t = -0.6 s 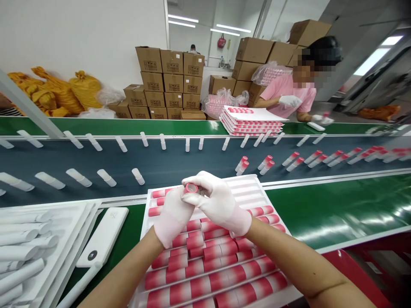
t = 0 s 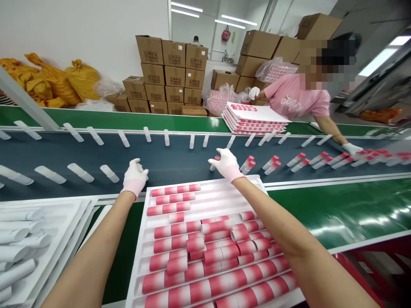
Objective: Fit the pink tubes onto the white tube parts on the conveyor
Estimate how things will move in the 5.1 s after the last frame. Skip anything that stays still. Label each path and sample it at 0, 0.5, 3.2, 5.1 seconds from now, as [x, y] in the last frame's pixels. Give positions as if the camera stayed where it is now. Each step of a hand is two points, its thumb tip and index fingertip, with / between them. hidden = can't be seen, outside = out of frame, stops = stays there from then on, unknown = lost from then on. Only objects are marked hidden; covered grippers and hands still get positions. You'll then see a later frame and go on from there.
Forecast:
pink tube: [216, 159] [265, 165] stops
white tube part: [213, 168] [249, 168] stops
pink tube: [195, 187] [195, 184] [268, 168] [268, 168]
white tube part: [139, 169] [143, 174] [261, 177] [261, 177]
white tube part: [110, 174] [110, 174] [141, 171] [192, 215]
left hand: [148, 172]/[138, 160] [152, 171]/[150, 161] [146, 174]/[142, 171] [205, 200]/[203, 197]
right hand: [208, 164]/[209, 158] [200, 185]/[195, 185] [241, 196]/[237, 194] [189, 211]/[187, 203]

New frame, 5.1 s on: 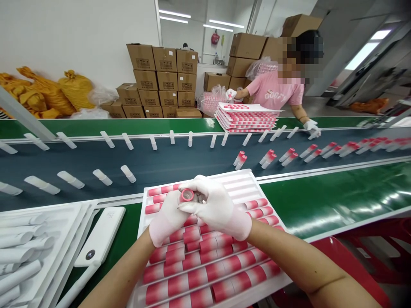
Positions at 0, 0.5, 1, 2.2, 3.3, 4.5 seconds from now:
pink tube: [187, 196] [206, 149] [212, 157] stops
white tube part: [182, 203] [203, 157] [210, 164] stops
pink tube: hidden hidden hidden [194, 188] [226, 159] [237, 159]
white tube part: [128, 174] [137, 173] [141, 173] [187, 199] [222, 168] [232, 166]
white tube part: [102, 177] [102, 177] [102, 177] [102, 177] [133, 169] [194, 205]
left hand: [199, 194]/[198, 192] [143, 164]/[127, 151] [145, 173]/[143, 170] [201, 198]/[195, 206] [141, 174]/[135, 168] [203, 204]/[201, 207]
right hand: [182, 203]/[179, 195] [203, 154]/[202, 154] unknown

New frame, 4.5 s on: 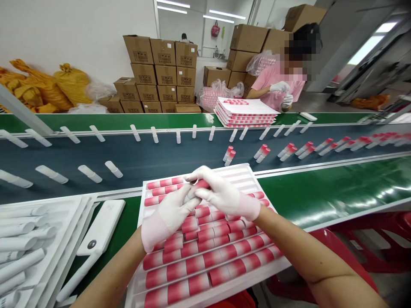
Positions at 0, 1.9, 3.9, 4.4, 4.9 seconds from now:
pink tube: [202, 185] [210, 153] [241, 149] stops
white tube part: [191, 194] [206, 160] [237, 156] stops
pink tube: hidden hidden [178, 175] [231, 147] [246, 151]
white tube part: [114, 169] [126, 162] [174, 187] [226, 156] [241, 159]
white tube part: [90, 174] [90, 174] [90, 174] [90, 174] [144, 161]
left hand: [200, 195]/[198, 199] [137, 166]/[129, 161] [191, 189]/[186, 196] [140, 162]/[119, 150] [141, 166]/[140, 167]
right hand: [199, 188]/[187, 180] [207, 160]/[208, 152] [177, 192]/[173, 187] [225, 153]/[224, 155] [237, 190]/[232, 186]

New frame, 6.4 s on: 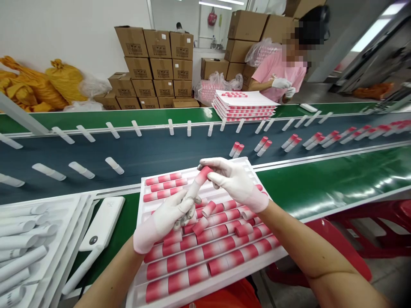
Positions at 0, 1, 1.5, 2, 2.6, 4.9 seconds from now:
pink tube: [205, 174] [177, 185] [177, 176] [209, 144] [227, 141] [227, 141]
white tube part: [193, 190] [178, 185] [172, 183] [206, 151] [223, 149] [223, 149]
pink tube: hidden hidden hidden hidden [205, 168] [231, 144]
white tube part: [114, 165] [114, 165] [114, 165] [128, 159] [176, 177] [227, 152]
white tube part: [82, 170] [82, 170] [82, 170] [82, 170] [82, 170] [169, 172]
right hand: [207, 173]/[200, 163] [171, 197]/[177, 186] [169, 179]/[168, 171] [207, 146]/[210, 141] [203, 176]/[200, 168] [235, 187]/[233, 185]

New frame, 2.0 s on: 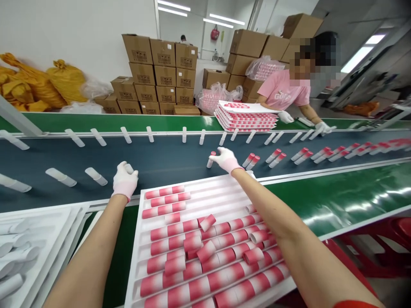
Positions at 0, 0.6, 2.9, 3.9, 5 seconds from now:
pink tube: [213, 155] [241, 160] stops
white tube part: [210, 163] [237, 167] stops
pink tube: hidden [216, 187] [247, 163] stops
white tube part: [128, 169] [193, 207] [241, 171] stops
pink tube: hidden hidden [247, 205] [193, 197] [211, 158]
white tube part: [96, 176] [96, 176] [178, 192] [186, 206] [208, 165]
white tube part: [61, 177] [61, 177] [61, 177] [61, 177] [133, 182]
left hand: [138, 171]/[131, 166] [196, 203]/[195, 198] [182, 190]/[182, 188] [193, 202]/[191, 209] [136, 173]/[138, 176]
right hand: [212, 157]/[214, 152] [213, 195]/[210, 186] [244, 205]/[241, 203] [187, 209]/[184, 198] [214, 254]/[198, 250]

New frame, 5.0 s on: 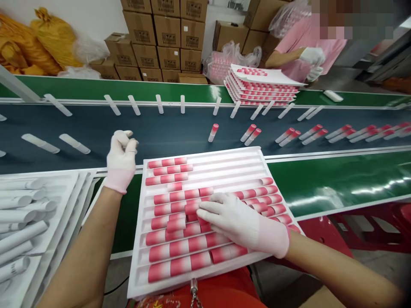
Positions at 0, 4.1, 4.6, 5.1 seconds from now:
white tube part: [74, 144] hidden hidden [169, 212]
left hand: [136, 141]/[138, 146] [191, 208]/[202, 196] [183, 222]/[180, 224] [176, 217]/[188, 213]

